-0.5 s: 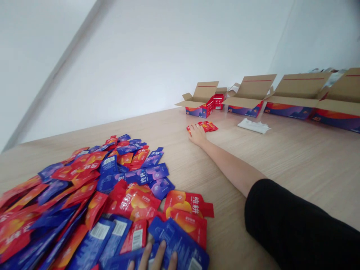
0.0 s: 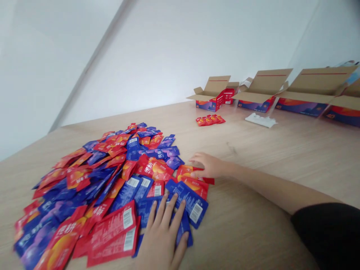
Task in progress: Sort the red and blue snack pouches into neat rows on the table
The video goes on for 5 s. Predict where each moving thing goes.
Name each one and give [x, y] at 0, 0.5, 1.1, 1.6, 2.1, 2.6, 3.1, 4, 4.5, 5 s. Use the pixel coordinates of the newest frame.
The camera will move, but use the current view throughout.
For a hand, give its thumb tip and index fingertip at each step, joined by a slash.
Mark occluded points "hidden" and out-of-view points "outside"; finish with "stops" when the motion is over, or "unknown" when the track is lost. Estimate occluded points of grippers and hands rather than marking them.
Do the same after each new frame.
red snack pouch: [191, 173] [207, 154] [209, 162] [198, 130] [191, 123] stops
red snack pouch: [195, 186] [195, 186] [195, 186] [195, 186] [195, 186] [195, 186] [195, 186] [195, 186] [189, 182] [209, 141]
left hand: [180, 228]/[187, 203] [181, 225]/[181, 197] [205, 157]/[203, 168] [189, 128]/[198, 134] [190, 123]/[191, 125] [193, 117]/[191, 119] unknown
right hand: [192, 171]/[189, 161] [213, 153]/[211, 149] [217, 170]/[206, 150] [206, 131]/[198, 132] [214, 132]/[206, 130] [213, 140]/[207, 140] [213, 139]/[208, 141] [212, 147]/[206, 149] [200, 218]/[188, 190] unknown

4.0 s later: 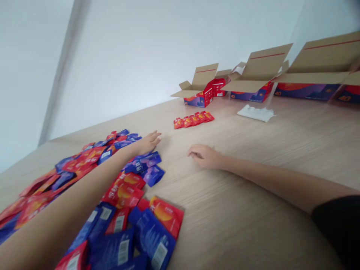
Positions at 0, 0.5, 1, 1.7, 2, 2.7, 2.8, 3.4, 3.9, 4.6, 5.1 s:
red snack pouch: [167, 214] [162, 208] [192, 149] [212, 110] [211, 111] [208, 115] [210, 115] [215, 115] stops
red snack pouch: [133, 151] [133, 151] [133, 151] [133, 151] [133, 151] [133, 151] [133, 151] [136, 150] [137, 137] [189, 148] [204, 127]
right hand: [194, 158]/[187, 160] outside/[155, 225] unknown

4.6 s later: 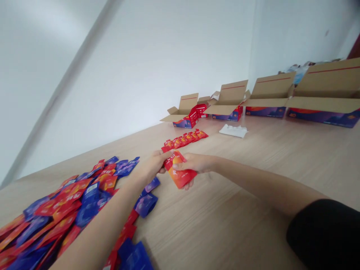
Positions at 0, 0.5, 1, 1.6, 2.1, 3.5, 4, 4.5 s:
red snack pouch: [180, 170] [193, 147] [197, 146] [210, 126] [205, 130] [208, 132] stops
red snack pouch: hidden hidden hidden hidden hidden [66, 198] [66, 191] [66, 184]
left hand: [174, 150]/[168, 160] [188, 143]/[190, 146] [197, 144]/[198, 147] [205, 150]/[206, 153] [205, 152]/[206, 153] [165, 151]/[161, 148] unknown
right hand: [171, 165]/[177, 175] [202, 147]/[195, 146] [209, 145]/[201, 144] [217, 131]/[209, 126] [210, 131]/[204, 129] [218, 141]/[216, 141] [223, 146]/[222, 145] [221, 147]/[218, 149]

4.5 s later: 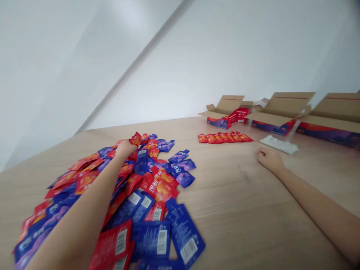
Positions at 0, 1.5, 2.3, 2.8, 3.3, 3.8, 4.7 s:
red snack pouch: [136, 140] [268, 178] [251, 157] [260, 129] [250, 133] stops
red snack pouch: [134, 143] [257, 182] [229, 160] [233, 154] [236, 159] [238, 159] [236, 149]
white plastic packet: [279, 145] [328, 144] [330, 149] stops
left hand: [142, 145]/[137, 145] [262, 181]/[256, 184] [241, 158]/[242, 162] [238, 152]/[237, 153] [238, 155]/[242, 153] [238, 155]/[242, 154] [234, 142]/[236, 143]
right hand: [260, 154]/[255, 155] [319, 150]/[323, 146] [260, 160]/[250, 156] [268, 136]/[260, 129] [256, 135]/[248, 131] [255, 139]/[246, 134] [242, 153]/[235, 151]

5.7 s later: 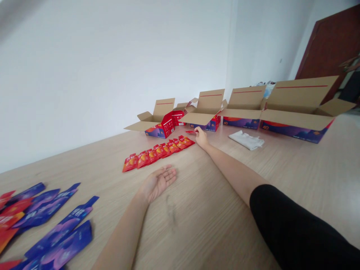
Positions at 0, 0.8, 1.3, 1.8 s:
red snack pouch: [192, 133] [191, 138] [189, 140] [190, 144]
right hand: [197, 133]/[193, 131] [194, 139]/[189, 135] [189, 141]/[186, 138] [195, 152]/[193, 151]

